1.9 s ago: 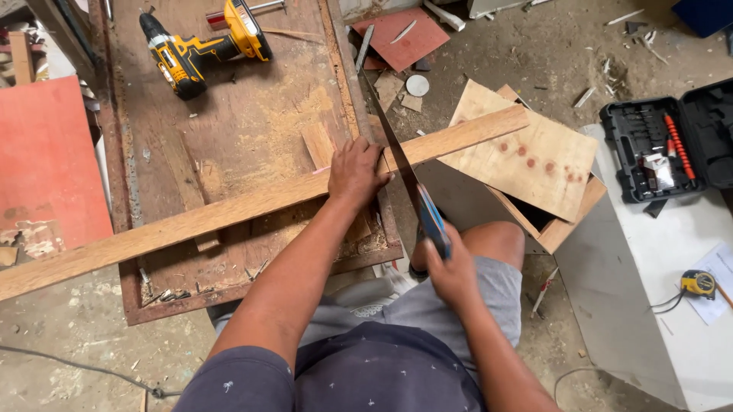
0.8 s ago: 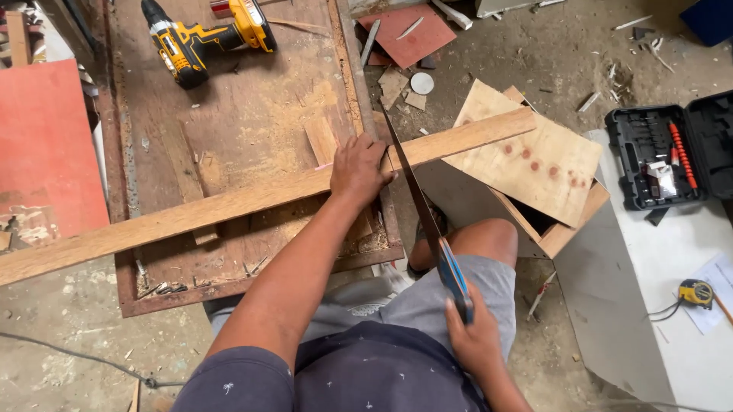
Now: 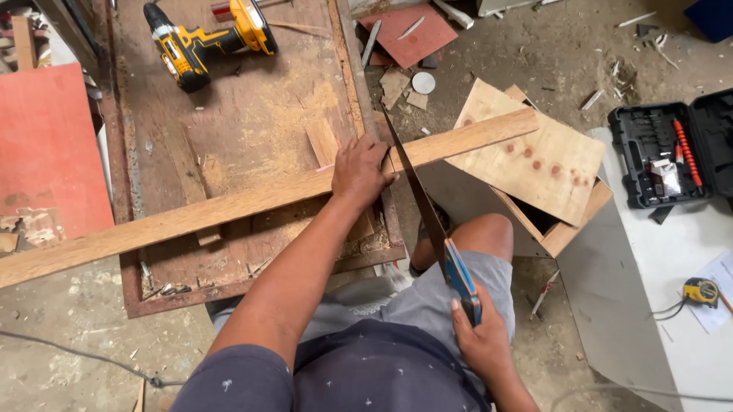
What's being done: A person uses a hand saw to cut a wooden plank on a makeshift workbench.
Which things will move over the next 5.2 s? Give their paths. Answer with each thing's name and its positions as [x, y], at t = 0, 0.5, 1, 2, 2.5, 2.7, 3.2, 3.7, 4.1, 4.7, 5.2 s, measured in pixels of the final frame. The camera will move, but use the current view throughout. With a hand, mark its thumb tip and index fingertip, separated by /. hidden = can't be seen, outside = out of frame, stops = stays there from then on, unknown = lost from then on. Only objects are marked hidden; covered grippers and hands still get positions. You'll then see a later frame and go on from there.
hand saw with blue handle: [432, 227] [417, 191] [400, 139] [434, 237] [402, 147] [431, 229] [400, 144] [405, 162] [426, 221] [413, 187] [402, 144]
right hand: [453, 300]/[456, 279] [439, 261]/[446, 236] [419, 207]/[424, 187] [453, 308]/[460, 283] [420, 215]/[426, 193] [449, 301]/[454, 278] [416, 209]/[425, 188] [424, 224]/[432, 202] [444, 291]/[451, 267] [432, 259]/[438, 238] [419, 218]/[426, 199]

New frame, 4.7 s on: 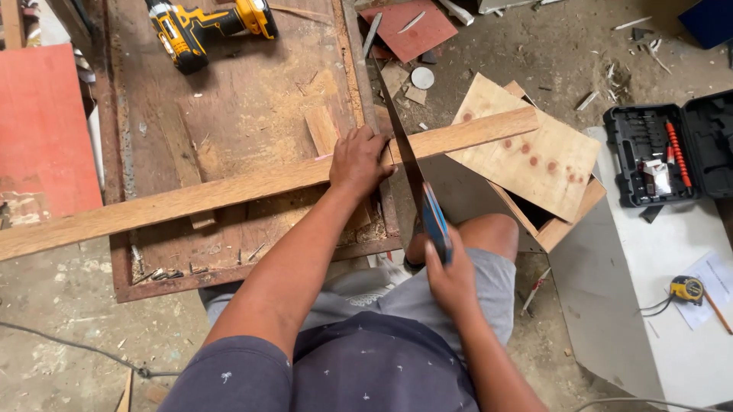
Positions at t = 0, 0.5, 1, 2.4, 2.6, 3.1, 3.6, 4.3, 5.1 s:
hand saw with blue handle: [413, 174] [403, 131] [429, 215] [433, 231] [409, 151] [432, 228] [420, 196] [420, 197] [432, 235]
right hand: [430, 247]/[436, 226] [417, 206]/[426, 187] [446, 287]/[455, 265] [452, 307]/[462, 282] [424, 215]/[431, 194] [451, 302]/[458, 278] [437, 266]/[448, 243] [436, 265]/[446, 244] [449, 310]/[457, 287]

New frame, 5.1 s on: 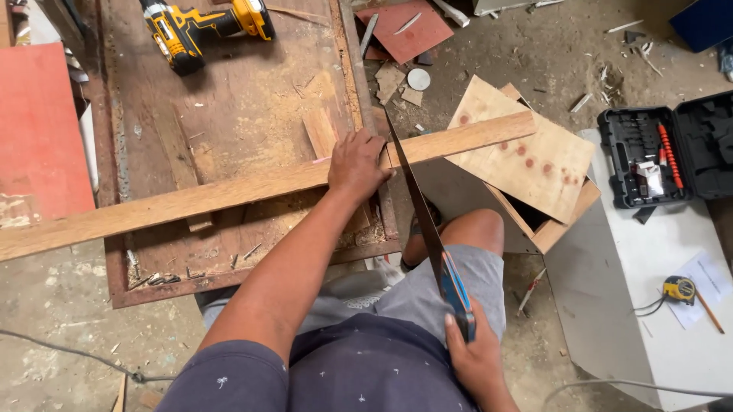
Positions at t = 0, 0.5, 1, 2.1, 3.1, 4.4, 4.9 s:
hand saw with blue handle: [431, 236] [393, 123] [396, 119] [412, 178] [423, 214] [434, 241] [407, 155]
right hand: [448, 311]/[455, 287] [407, 190]/[412, 166] [408, 191]/[417, 165] [425, 250]/[436, 227] [435, 287]/[443, 267] [448, 321]/[457, 296] [412, 224]/[425, 200]

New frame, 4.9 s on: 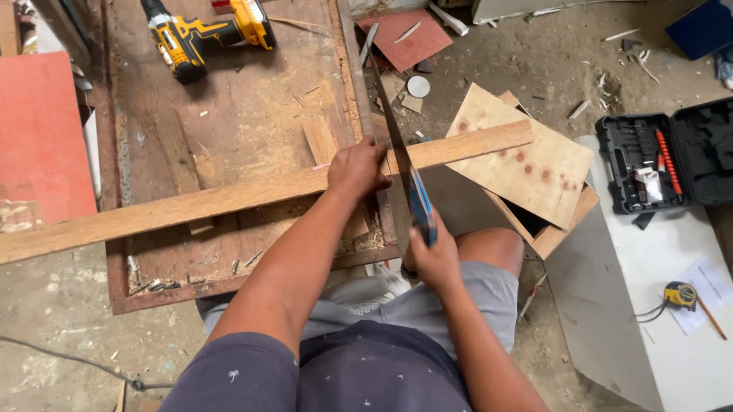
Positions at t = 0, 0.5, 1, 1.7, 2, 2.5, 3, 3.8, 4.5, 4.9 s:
hand saw with blue handle: [404, 160] [402, 156] [435, 251] [433, 250] [398, 135] [424, 234] [421, 226] [432, 255] [429, 241] [395, 135]
right hand: [409, 229]/[422, 206] [412, 230]/[424, 205] [451, 333]/[462, 306] [447, 333]/[451, 313] [406, 216]/[418, 190] [437, 312]/[447, 289] [431, 305]/[441, 281] [448, 335]/[457, 310] [442, 318]/[451, 288] [411, 204]/[415, 183]

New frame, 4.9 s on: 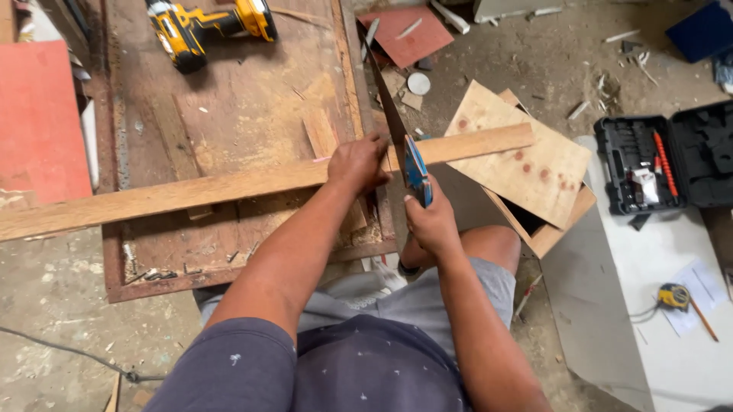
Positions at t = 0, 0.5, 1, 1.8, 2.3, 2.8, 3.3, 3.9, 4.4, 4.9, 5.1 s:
hand saw with blue handle: [396, 128] [428, 224] [432, 234] [436, 254] [400, 136] [412, 190] [431, 257] [412, 188] [397, 126] [429, 242] [405, 147]
left hand: [390, 183]/[383, 155] [382, 178]/[379, 157] [396, 180]/[387, 140] [385, 174]/[381, 157] [393, 184]/[384, 154] [394, 178]/[388, 131] [397, 177]/[384, 151] [396, 185]/[385, 154] [394, 182]/[382, 156] [392, 168]/[388, 133] [394, 177]/[381, 152]
right hand: [411, 197]/[415, 176] [462, 302]/[453, 272] [466, 313]/[451, 285] [482, 343]/[467, 307] [429, 210]/[420, 190] [441, 255]/[426, 262] [468, 340]/[442, 331] [441, 266]/[429, 241] [426, 200]/[415, 182] [462, 319]/[441, 319] [429, 221]/[418, 205]

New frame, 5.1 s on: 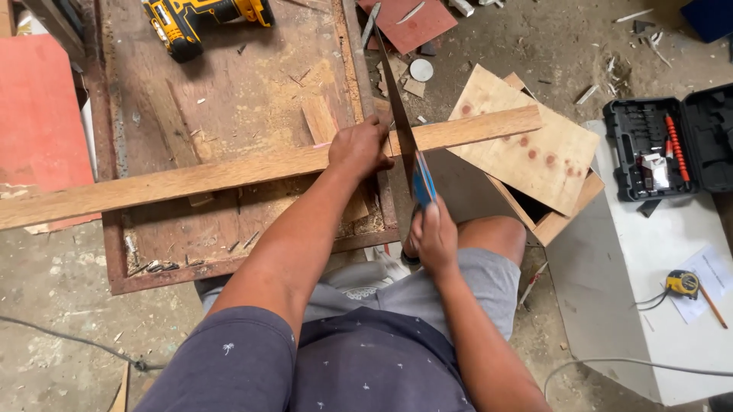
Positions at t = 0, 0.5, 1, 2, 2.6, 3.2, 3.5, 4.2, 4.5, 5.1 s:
hand saw with blue handle: [405, 137] [433, 242] [417, 188] [434, 239] [437, 247] [414, 177] [428, 221] [434, 234] [400, 121] [404, 142]
left hand: [394, 168]/[381, 142] [398, 168]/[382, 142] [396, 167]/[383, 140] [398, 156]/[387, 126] [402, 165]/[385, 139] [397, 163]/[384, 136] [393, 155]/[386, 129] [397, 160]/[391, 116] [387, 167]/[375, 146] [392, 150]/[381, 115]
right hand: [430, 213]/[419, 197] [473, 329]/[455, 301] [452, 264]/[436, 244] [468, 318]/[450, 300] [476, 331]/[461, 300] [444, 255]/[435, 233] [457, 297]/[442, 299] [472, 314]/[455, 292] [429, 194]/[419, 175] [431, 217]/[420, 202]

